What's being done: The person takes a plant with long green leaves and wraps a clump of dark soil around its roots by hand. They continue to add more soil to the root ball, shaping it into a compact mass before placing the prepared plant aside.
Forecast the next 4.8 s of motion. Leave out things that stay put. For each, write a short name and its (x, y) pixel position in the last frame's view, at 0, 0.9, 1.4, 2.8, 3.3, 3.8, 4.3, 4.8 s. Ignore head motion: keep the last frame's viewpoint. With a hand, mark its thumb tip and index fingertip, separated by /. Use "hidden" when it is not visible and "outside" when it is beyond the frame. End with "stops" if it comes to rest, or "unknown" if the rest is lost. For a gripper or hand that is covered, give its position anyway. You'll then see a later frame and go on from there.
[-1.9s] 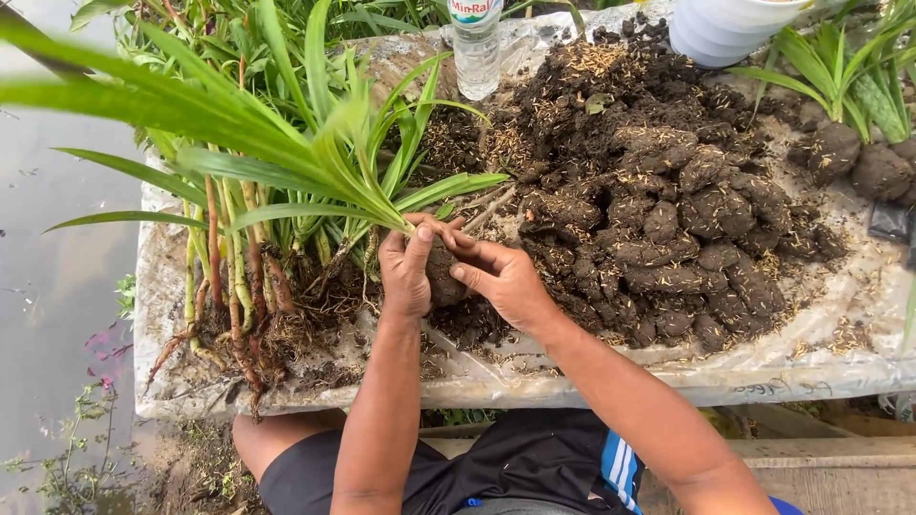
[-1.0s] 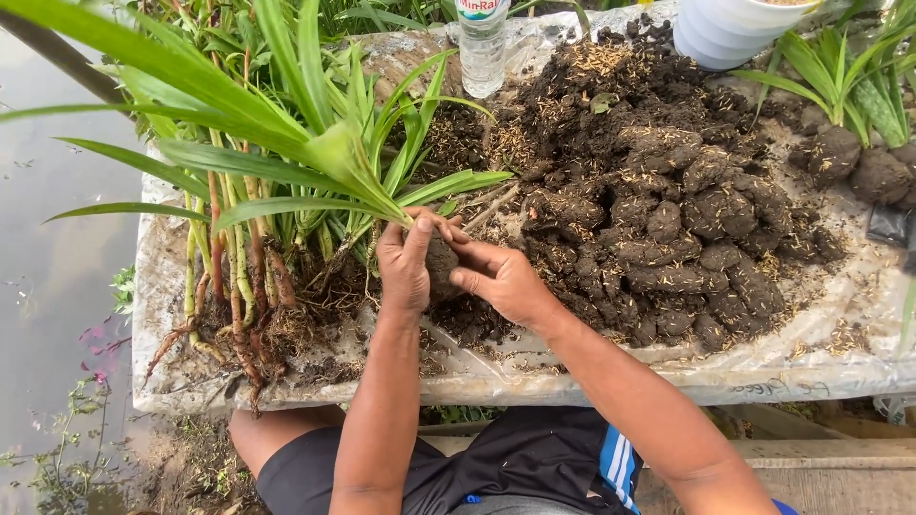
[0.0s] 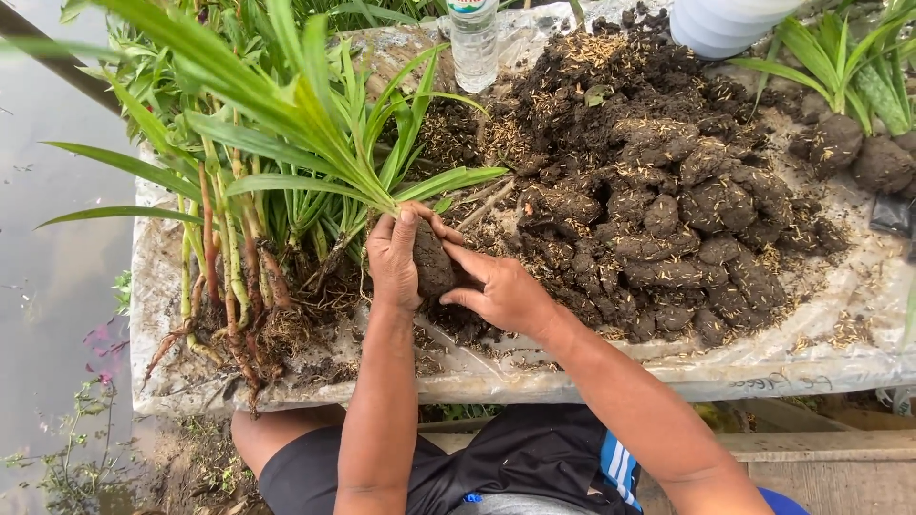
long-leaved green plant with soil root ball: (369, 189) (379, 191) (476, 190) (510, 179) (518, 204) (493, 193) (487, 196) (483, 200)
left hand: (407, 210)/(426, 216) (459, 227)/(427, 205) (461, 231)/(456, 198) (447, 248)/(473, 232) (495, 311)/(474, 267) (494, 314)/(450, 260) stops
right hand: (446, 297)/(439, 241) (443, 289)/(440, 227) (494, 222)/(464, 219) (502, 271)/(513, 217) (483, 251)/(492, 244) (489, 248)/(482, 226) (512, 240)/(476, 237) (470, 264)/(476, 248)

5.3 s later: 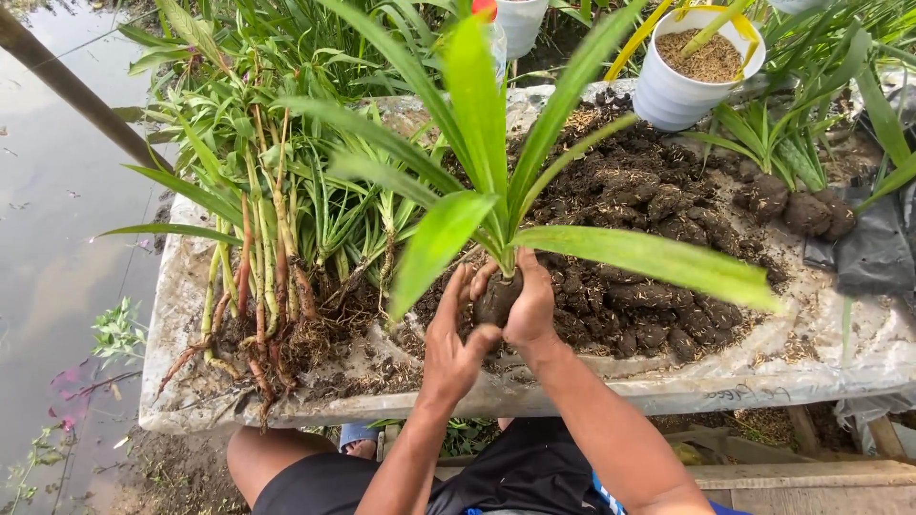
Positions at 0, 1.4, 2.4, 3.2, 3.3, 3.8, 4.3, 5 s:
long-leaved green plant with soil root ball: (502, 240) (475, 245) (836, 155) (893, 158) outside (904, 126) (851, 164) (849, 169)
left hand: (502, 329)/(459, 268) (467, 281)/(487, 264) (420, 306)/(414, 289) (427, 305)/(424, 294) stops
right hand: (529, 244)/(480, 278) (495, 278)/(464, 264) (779, 212)/(853, 180) (830, 209)/(903, 187) (857, 202)/outside (865, 188)/outside (830, 224)/(876, 188) (811, 233)/(877, 205)

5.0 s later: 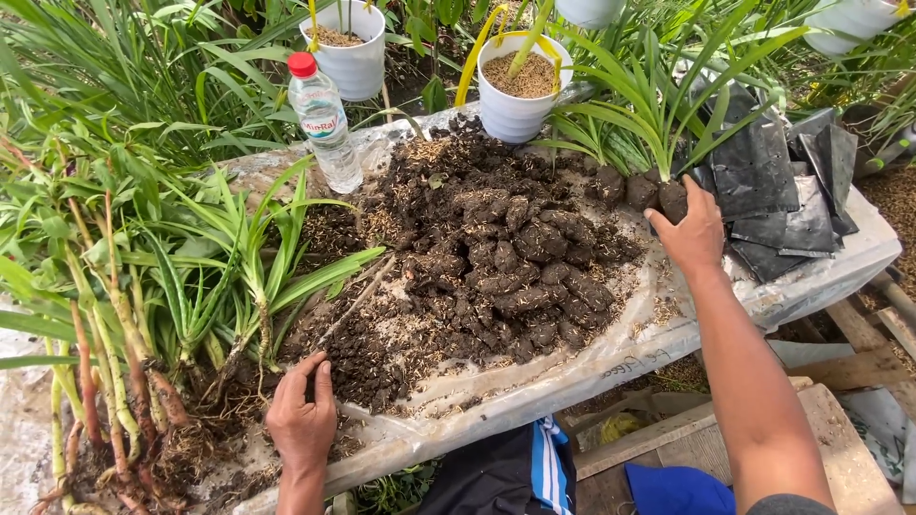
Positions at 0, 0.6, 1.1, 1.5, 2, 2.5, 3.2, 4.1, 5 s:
right hand: (648, 210)/(688, 176) (649, 202)/(671, 175) (556, 125)/(563, 128) (535, 94)/(539, 110) (537, 89)/(581, 95) (543, 82)/(550, 120) (538, 104)/(538, 105) (543, 106)/(539, 110) (530, 100)/(521, 106)

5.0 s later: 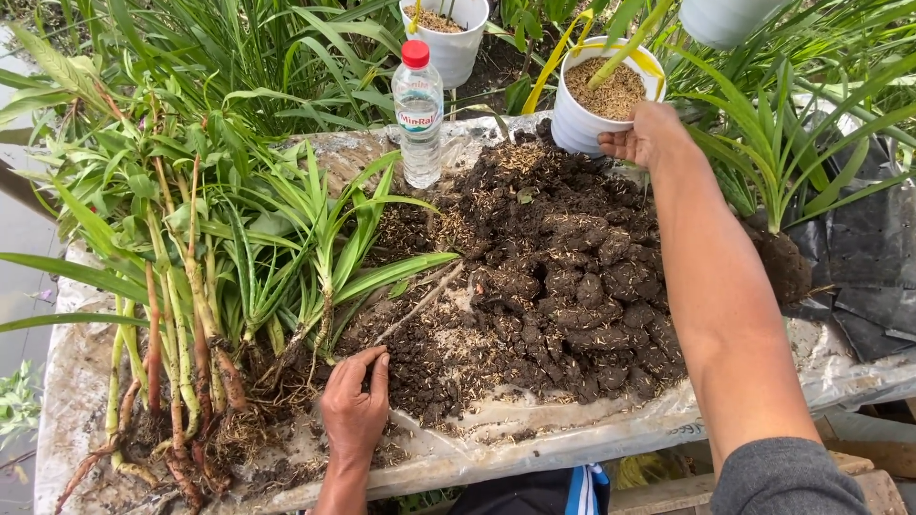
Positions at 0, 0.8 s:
right hand: (635, 116)/(621, 121) (612, 131)/(636, 102)

